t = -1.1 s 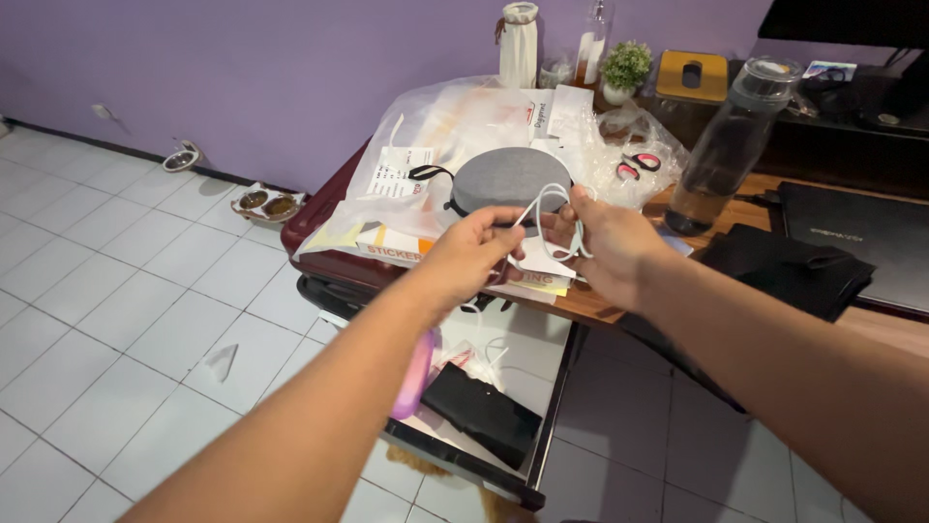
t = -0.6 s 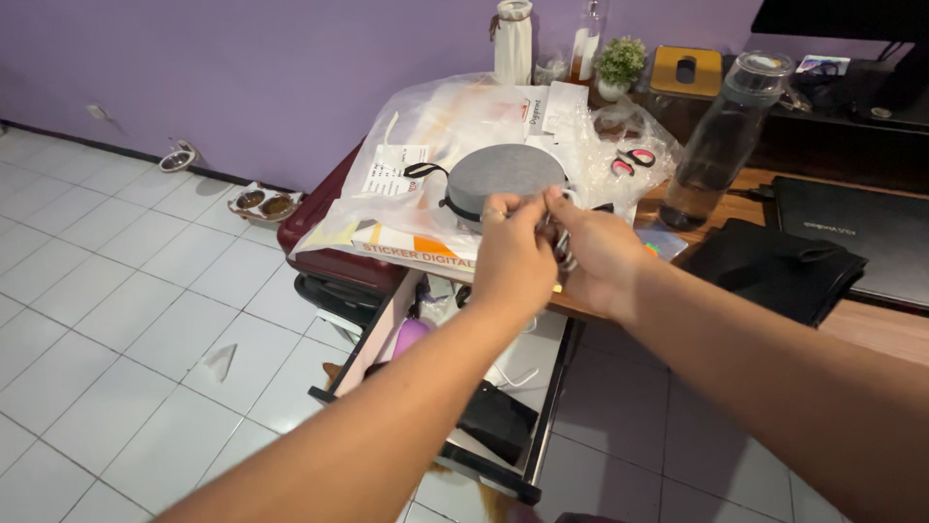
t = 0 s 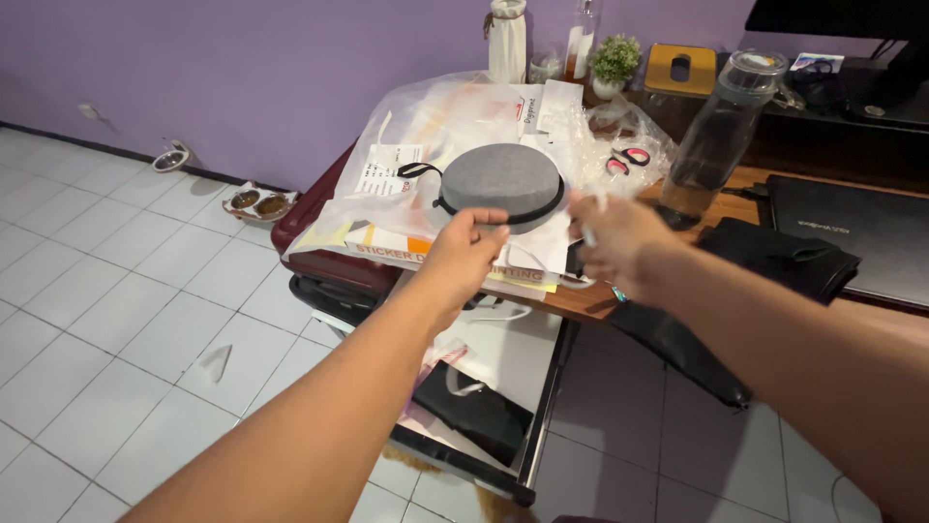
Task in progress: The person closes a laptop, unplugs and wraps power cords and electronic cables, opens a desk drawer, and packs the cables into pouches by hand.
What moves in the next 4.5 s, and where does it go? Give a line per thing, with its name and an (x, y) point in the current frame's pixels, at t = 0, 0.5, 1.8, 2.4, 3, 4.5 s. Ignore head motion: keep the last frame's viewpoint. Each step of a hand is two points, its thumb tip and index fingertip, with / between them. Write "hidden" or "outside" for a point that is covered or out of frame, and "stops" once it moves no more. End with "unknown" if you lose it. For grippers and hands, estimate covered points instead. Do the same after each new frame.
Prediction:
white cable: (582, 241) (559, 243) (586, 265) (577, 256) (566, 257) (663, 252)
left hand: (506, 235)/(506, 225) (546, 195)/(528, 168) (542, 277)/(544, 292) (510, 302)/(497, 310) (526, 234)/(541, 223) (504, 176)/(472, 206)
right hand: (579, 199)/(571, 215) (533, 227)/(531, 249) (572, 225)/(555, 247) (561, 260)/(559, 277) (559, 239)/(549, 257) (641, 232)/(634, 242)

